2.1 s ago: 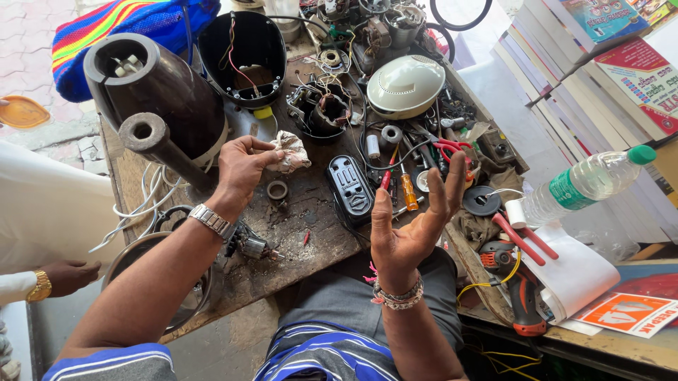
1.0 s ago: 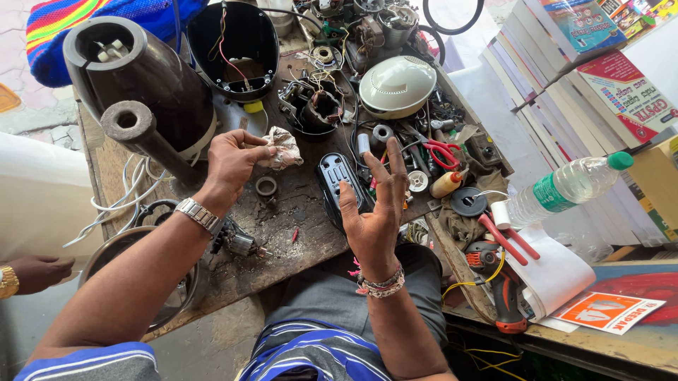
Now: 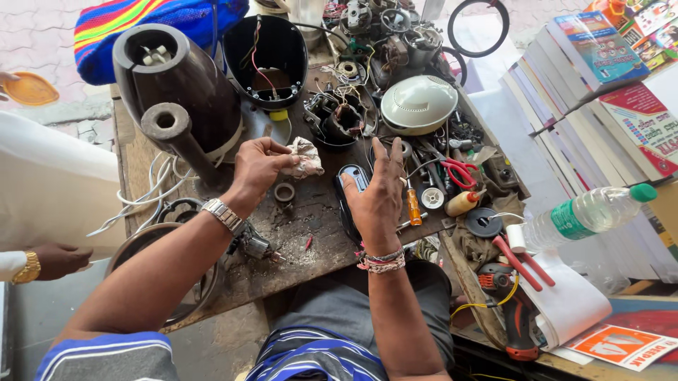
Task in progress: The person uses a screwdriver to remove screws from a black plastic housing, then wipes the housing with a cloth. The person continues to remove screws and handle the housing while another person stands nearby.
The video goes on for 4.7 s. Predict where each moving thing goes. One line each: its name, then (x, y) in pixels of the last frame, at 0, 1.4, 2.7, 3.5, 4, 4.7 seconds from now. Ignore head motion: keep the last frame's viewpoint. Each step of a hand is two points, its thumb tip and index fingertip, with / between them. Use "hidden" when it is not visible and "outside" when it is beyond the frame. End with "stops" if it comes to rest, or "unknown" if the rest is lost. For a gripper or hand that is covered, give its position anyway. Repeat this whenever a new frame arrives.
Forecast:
right hand: (344, 176)/(379, 138) (339, 174)/(378, 134) (352, 199)/(369, 152) (345, 184)/(369, 144) (417, 200)/(416, 179) (323, 194)/(341, 159)

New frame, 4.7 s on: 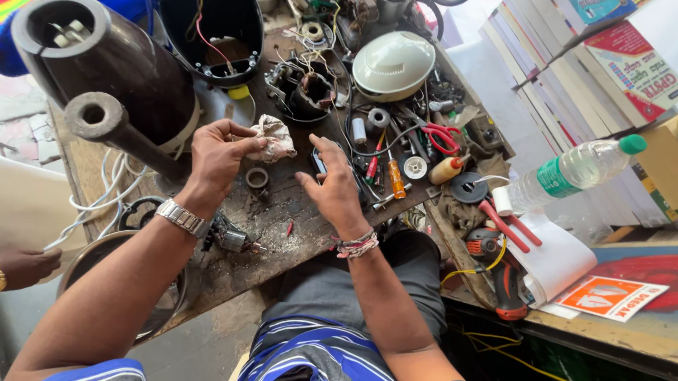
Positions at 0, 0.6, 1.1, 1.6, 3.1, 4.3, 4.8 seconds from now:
crumpled white cloth: (271, 140) (273, 143) (272, 142) (275, 145) (283, 149) hidden hidden
left hand: (261, 138)/(256, 133) (263, 142)/(257, 137) (263, 142)/(257, 138) (263, 145)/(258, 141) (274, 146)/(270, 140) (270, 210)/(258, 203) (271, 200)/(262, 196)
right hand: (297, 174)/(312, 134) (447, 123)/(443, 114) (441, 112)/(433, 106) (384, 120)/(378, 118) (292, 169)/(293, 154) outside outside

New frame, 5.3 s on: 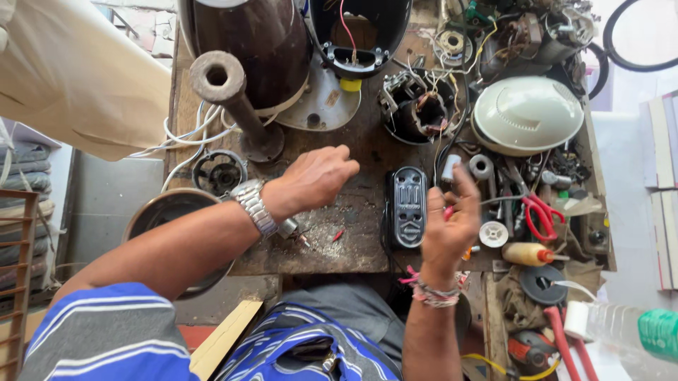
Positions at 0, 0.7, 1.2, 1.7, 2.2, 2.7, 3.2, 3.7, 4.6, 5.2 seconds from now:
black oblong plastic housing: (408, 207) (408, 207) (408, 207) (408, 207) (408, 207) (409, 212) (411, 212) (422, 200) (406, 193) (412, 197)
left hand: (339, 180)/(342, 177) (355, 177)/(347, 174) (340, 183)/(330, 179) (343, 187)/(335, 180) (344, 188)/(337, 178) (344, 196)/(337, 185) (378, 169)/(373, 162) (390, 146)/(397, 143) (386, 141)/(377, 150) (387, 190)/(403, 156)
right hand: (435, 188)/(458, 167) (428, 222)/(448, 206) (382, 209)/(416, 183) (384, 207)/(401, 179) (400, 206)/(422, 184) (421, 233)/(413, 229) (422, 226)/(417, 219) (458, 232)/(447, 216) (398, 214)/(445, 187) (392, 229)/(407, 195)

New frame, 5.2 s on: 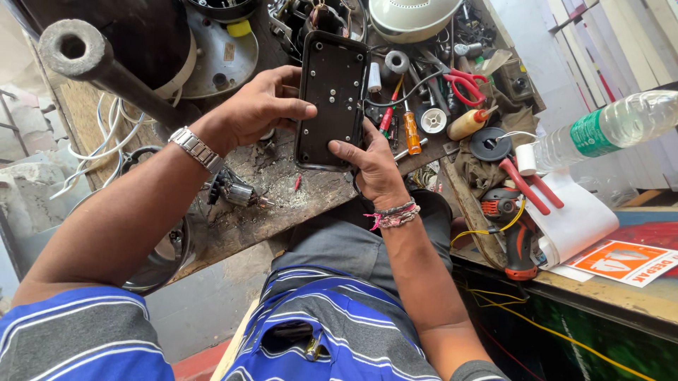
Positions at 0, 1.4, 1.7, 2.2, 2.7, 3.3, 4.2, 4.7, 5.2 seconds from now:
black oblong plastic housing: (333, 102) (330, 133) (350, 135) (336, 125) (333, 126) stops
left hand: (312, 110)/(317, 78) (316, 129)/(333, 84) (316, 109)/(312, 83) (300, 119)/(301, 88) (296, 151)/(327, 120) (290, 156)/(316, 129) (287, 154)/(304, 134) stops
right hand: (333, 146)/(336, 113) (379, 141)/(364, 124) (379, 128)/(382, 117) (331, 145)/(346, 123) (343, 152)/(347, 141) (346, 158)/(349, 147) (350, 160)/(356, 153) (352, 157)/(357, 158) (357, 156)/(359, 157)

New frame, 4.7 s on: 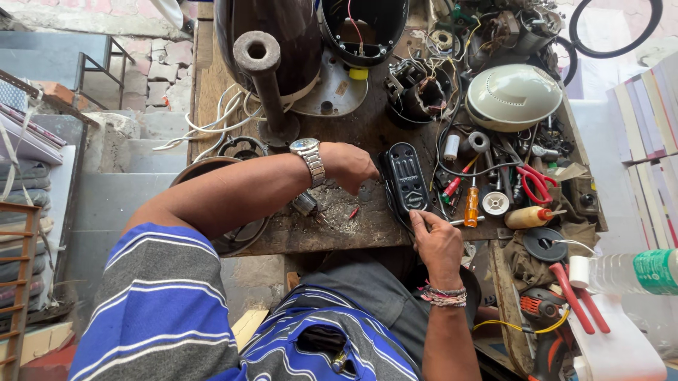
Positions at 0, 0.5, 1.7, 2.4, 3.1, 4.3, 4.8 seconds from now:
left hand: (353, 188)/(372, 177) (352, 186)/(368, 177) (350, 191)/(369, 180) (358, 180)/(375, 177) (404, 150)/(427, 132) (400, 165)/(410, 118) (399, 162)/(409, 106)
right hand: (412, 211)/(414, 214) (415, 212)/(415, 214) (416, 214)/(412, 215) (415, 211)/(409, 211) (405, 174)/(402, 134) unknown

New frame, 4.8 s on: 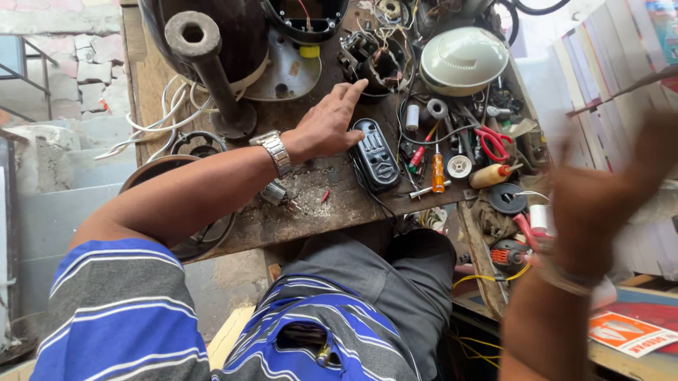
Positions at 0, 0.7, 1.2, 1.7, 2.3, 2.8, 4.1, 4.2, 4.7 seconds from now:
left hand: (362, 138)/(364, 80) (349, 156)/(361, 122) (346, 159)/(355, 125) (328, 170)/(325, 146) (317, 163)/(317, 153) (320, 169)/(318, 161) (320, 162)/(319, 161) stops

